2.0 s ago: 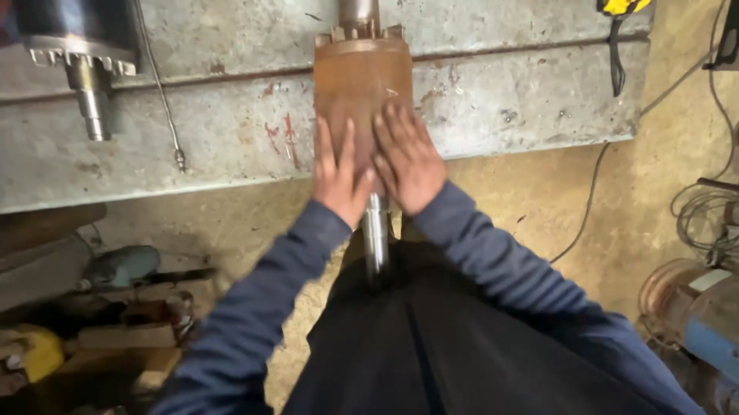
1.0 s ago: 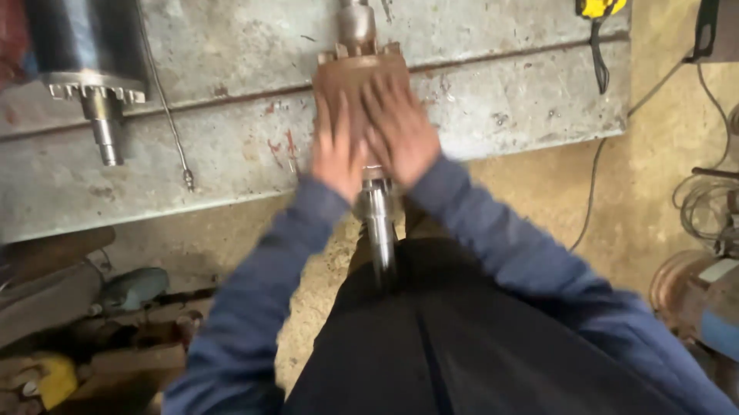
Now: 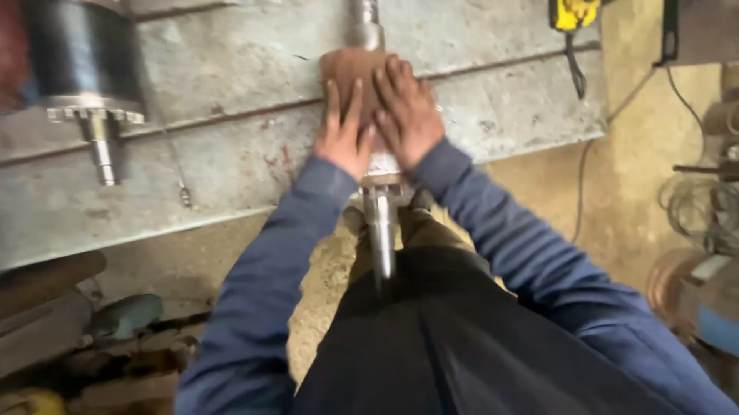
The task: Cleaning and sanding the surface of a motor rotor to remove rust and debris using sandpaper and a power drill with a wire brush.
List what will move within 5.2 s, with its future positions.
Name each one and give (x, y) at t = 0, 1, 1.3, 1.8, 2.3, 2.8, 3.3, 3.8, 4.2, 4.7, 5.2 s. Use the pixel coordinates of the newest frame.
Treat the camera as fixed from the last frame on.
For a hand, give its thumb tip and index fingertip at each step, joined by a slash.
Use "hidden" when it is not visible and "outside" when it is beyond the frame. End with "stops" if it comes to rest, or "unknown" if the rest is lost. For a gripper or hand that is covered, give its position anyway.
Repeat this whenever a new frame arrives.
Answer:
rusty motor rotor with steel shaft: (372, 121) (372, 121) (343, 173) (345, 187) (340, 180) (356, 161) (354, 168) (345, 181) (348, 174) (354, 163) (355, 161)
reddish-brown sandpaper sheet: (365, 95) (579, 42) (465, 163) stops
yellow cordless drill with wire brush: (574, 14) (574, 14) (574, 14) (587, 62) (520, 250) (429, 317) (436, 298) (421, 273) (413, 274) (424, 282) (413, 309)
left hand: (374, 135)/(357, 89) (345, 101)/(320, 59) (353, 296)/(343, 277) (366, 307)/(347, 297) (373, 308)/(349, 294) (385, 299)/(367, 279) (386, 306)/(364, 281) (379, 312)/(359, 292) (380, 308)/(361, 289) (387, 300)/(360, 277) (391, 297)/(369, 280)
right hand: (381, 121)/(381, 78) (537, 37)/(537, 19) (589, 112)/(619, 85) (535, 72)/(558, 30) (511, 215)/(506, 202) (439, 289)/(433, 273) (440, 273)/(433, 252) (426, 255)/(423, 227) (421, 250)/(417, 225) (434, 265)/(433, 241) (428, 274)/(424, 253)

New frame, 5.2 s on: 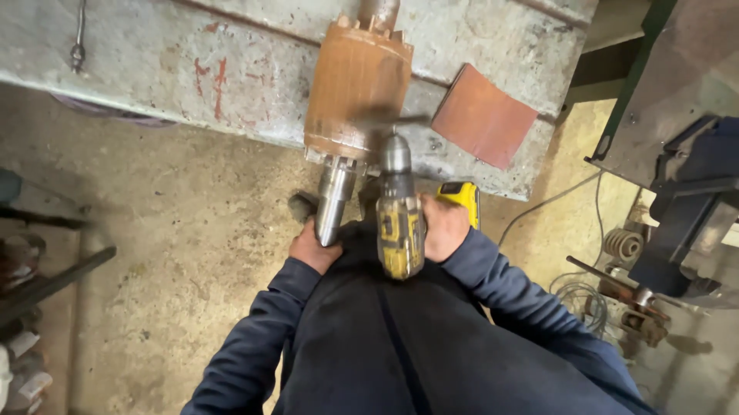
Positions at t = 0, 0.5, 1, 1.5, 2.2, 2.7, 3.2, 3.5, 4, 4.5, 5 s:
rusty motor rotor with steel shaft: (358, 92) (359, 92) (351, 90) (348, 88) (363, 92) (357, 90) (363, 90) (359, 89) (353, 88) (363, 92) (375, 95)
yellow cordless drill with wire brush: (401, 218) (379, 219) (390, 183) (380, 152) (415, 167) (409, 153) (402, 163) (415, 169) (396, 148) (410, 168) (414, 203)
left hand: (340, 243)/(323, 220) (340, 241)/(319, 213) (327, 235)/(339, 214) (346, 234)/(345, 226) (351, 234)/(348, 221) (350, 231)/(345, 216) (356, 232)/(347, 214) (354, 231)/(343, 212) (352, 229)/(342, 212) (358, 233)/(345, 213) (358, 237)/(351, 212)
right hand: (403, 215)/(408, 192) (383, 218)/(391, 187) (392, 196)/(402, 163) (400, 175)/(407, 147) (423, 179)/(436, 153) (425, 177)/(436, 153) (414, 184)/(429, 152) (427, 185)/(437, 155) (419, 176)/(427, 148) (411, 186)/(427, 158) (431, 206)/(442, 179)

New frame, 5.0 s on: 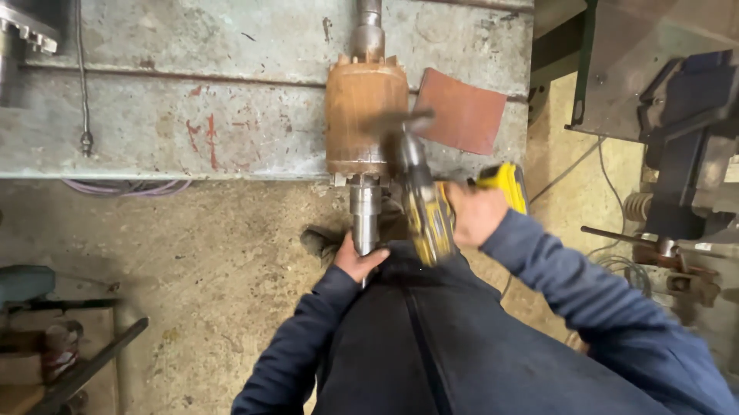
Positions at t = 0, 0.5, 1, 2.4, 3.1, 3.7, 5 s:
rusty motor rotor with steel shaft: (366, 118) (356, 117) (380, 121) (402, 104) (411, 112) (412, 113) (426, 113)
yellow cordless drill with wire brush: (425, 207) (401, 218) (429, 172) (450, 182) (474, 197) (488, 191) (499, 151)
left hand: (380, 253)/(369, 230) (372, 246)/(372, 241) (389, 248)/(384, 239) (407, 232)/(395, 215) (418, 235)/(406, 219) (429, 236)/(415, 223) (443, 232)/(421, 220)
right hand: (441, 207)/(446, 179) (416, 214)/(416, 185) (432, 198)/(443, 166) (457, 194)/(472, 166) (487, 206)/(495, 173) (497, 210)/(508, 175) (502, 174)/(517, 150)

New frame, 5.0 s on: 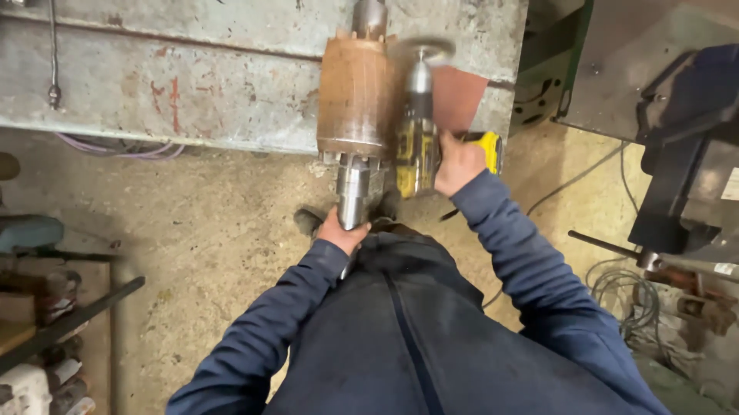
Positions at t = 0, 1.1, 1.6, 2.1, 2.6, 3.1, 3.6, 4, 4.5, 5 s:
rusty motor rotor with steel shaft: (359, 99) (362, 101) (358, 96) (363, 101) (379, 104) (389, 101) (397, 99) (402, 100) (402, 98) (408, 99)
yellow cordless drill with wire brush: (418, 143) (391, 196) (407, 138) (411, 163) (436, 203) (444, 197) (461, 158) (458, 166) (473, 153) (467, 188)
left hand: (368, 223)/(351, 209) (366, 232)/(364, 230) (366, 229)/(364, 228) (373, 229)/(366, 224) (382, 232)/(374, 220) (392, 229)/(373, 217) (404, 228)/(373, 209) (408, 228)/(377, 208) (409, 228)/(377, 207) (414, 235)/(376, 205)
right hand: (420, 168)/(438, 144) (402, 201)/(410, 170) (412, 168)/(431, 141) (416, 184)/(435, 164) (443, 204)/(456, 182) (451, 204)/(463, 175) (465, 182)/(484, 152) (468, 186)/(477, 159) (476, 173)/(495, 143) (475, 187)/(487, 159)

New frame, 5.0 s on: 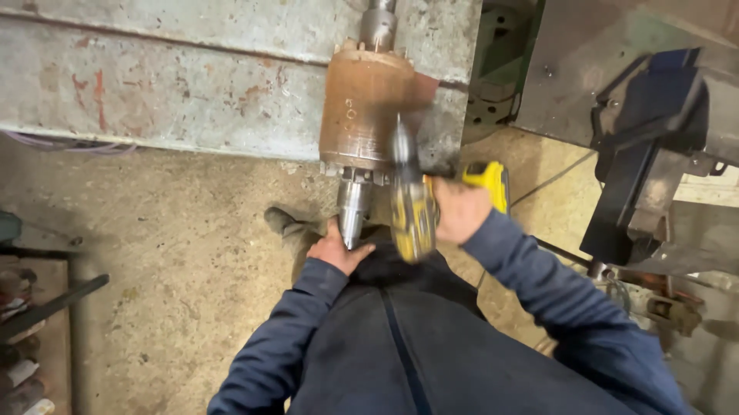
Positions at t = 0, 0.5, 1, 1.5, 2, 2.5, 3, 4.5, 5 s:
rusty motor rotor with steel shaft: (365, 110) (362, 117) (371, 111) (370, 112) (378, 110) (383, 113) (394, 113) (418, 112) (411, 112)
yellow cordless drill with wire brush: (413, 204) (416, 227) (417, 194) (428, 164) (434, 206) (434, 220) (412, 173) (432, 218) (448, 159)
left hand: (369, 247)/(333, 215) (364, 244)/(362, 229) (370, 242)/(363, 218) (372, 241)/(363, 217) (376, 238)/(359, 216) (374, 236)/(372, 214) (390, 234)/(386, 215) (401, 228)/(403, 226) (407, 231)/(402, 221)
right hand: (420, 202)/(432, 175) (428, 222)/(432, 190) (437, 205)/(442, 177) (439, 184)/(451, 155) (441, 207)/(459, 180) (441, 224)/(453, 194) (437, 202)/(442, 175) (464, 219)/(467, 195) (470, 188)/(482, 162)

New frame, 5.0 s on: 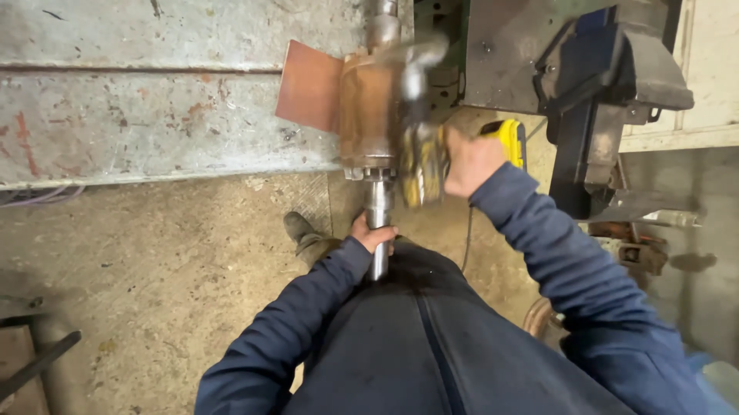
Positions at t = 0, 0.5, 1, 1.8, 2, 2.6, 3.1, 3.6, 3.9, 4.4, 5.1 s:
rusty motor rotor with steel shaft: (376, 111) (377, 114) (380, 116) (392, 116) (391, 113) (394, 114) (396, 116) (389, 114) (388, 116) (386, 114) (354, 110)
yellow cordless drill with wire brush: (420, 152) (431, 177) (441, 222) (431, 231) (424, 151) (446, 207) (452, 242) (412, 257) (414, 253) (414, 247) (387, 249)
left hand: (395, 230)/(388, 220) (395, 230)/(387, 216) (396, 229)/(387, 216) (406, 230)/(395, 210) (411, 226)/(399, 210) (407, 227)/(398, 214) (408, 229)/(398, 214) (397, 228)/(393, 211) (391, 225)/(390, 211) (388, 228)/(396, 216) (375, 234)/(376, 222)
right hand: (447, 177)/(454, 149) (454, 190)/(459, 155) (455, 224)/(464, 190) (454, 228)/(452, 193) (450, 175)/(459, 150) (478, 207)/(477, 177) (472, 249)/(478, 226) (429, 261)/(435, 236) (427, 254)/(435, 232) (422, 252)/(433, 228) (403, 251)/(410, 229)

